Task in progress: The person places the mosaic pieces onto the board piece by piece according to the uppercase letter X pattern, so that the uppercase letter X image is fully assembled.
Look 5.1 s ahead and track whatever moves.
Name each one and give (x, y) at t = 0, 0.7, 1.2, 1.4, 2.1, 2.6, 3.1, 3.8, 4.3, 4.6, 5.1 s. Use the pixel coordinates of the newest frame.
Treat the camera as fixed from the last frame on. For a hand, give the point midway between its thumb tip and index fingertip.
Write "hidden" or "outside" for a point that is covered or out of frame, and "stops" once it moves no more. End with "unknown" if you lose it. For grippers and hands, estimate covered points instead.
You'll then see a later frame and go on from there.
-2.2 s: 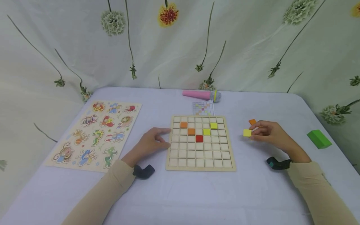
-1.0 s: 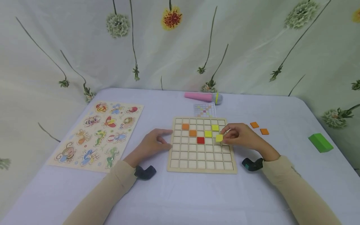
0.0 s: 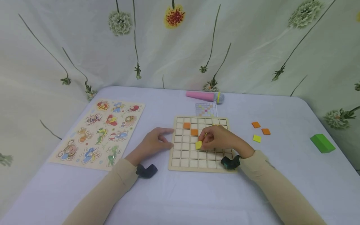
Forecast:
orange square tile: (266, 131) (266, 131) (266, 131) (266, 131) (266, 131) (266, 131) (266, 131) (266, 131) (260, 127) (255, 125) (245, 125)
right hand: (194, 145) (190, 147) (194, 145) (203, 139) (235, 120) (258, 123) (261, 130) (260, 133) (254, 129) (249, 126) (239, 127)

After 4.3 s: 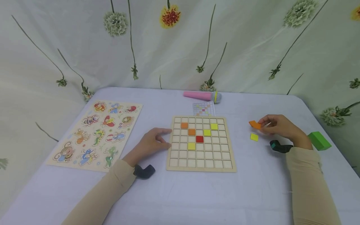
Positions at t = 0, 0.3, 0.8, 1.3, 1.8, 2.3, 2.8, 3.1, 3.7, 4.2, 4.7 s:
orange square tile: (257, 126) (252, 124) (242, 124) (231, 129) (221, 134) (212, 142) (209, 146) stops
right hand: (252, 127) (247, 125) (236, 126) (226, 130) (216, 135) (208, 143) (205, 147) (205, 147) (217, 133) (234, 125) (248, 131)

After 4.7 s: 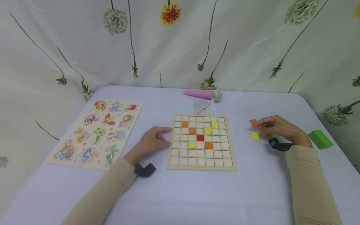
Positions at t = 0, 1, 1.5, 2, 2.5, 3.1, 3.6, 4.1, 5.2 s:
yellow square tile: (255, 136) (253, 135) (249, 132) (241, 130) (230, 131) (217, 135) (207, 142) (199, 146) (184, 151)
right hand: (249, 130) (247, 135) (245, 133) (236, 131) (225, 131) (213, 136) (203, 142) (195, 147) (180, 152)

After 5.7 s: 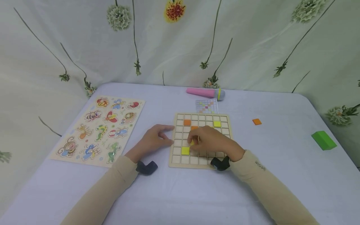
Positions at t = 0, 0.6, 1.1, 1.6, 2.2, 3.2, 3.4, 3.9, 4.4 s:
orange square tile: (256, 121) (256, 121) (256, 121) (256, 121) (257, 122) (255, 121) (254, 121) (242, 123) (234, 131)
right hand: (184, 147) (209, 125) (238, 109) (253, 115) (251, 121) (251, 123) (249, 123) (237, 125) (228, 133)

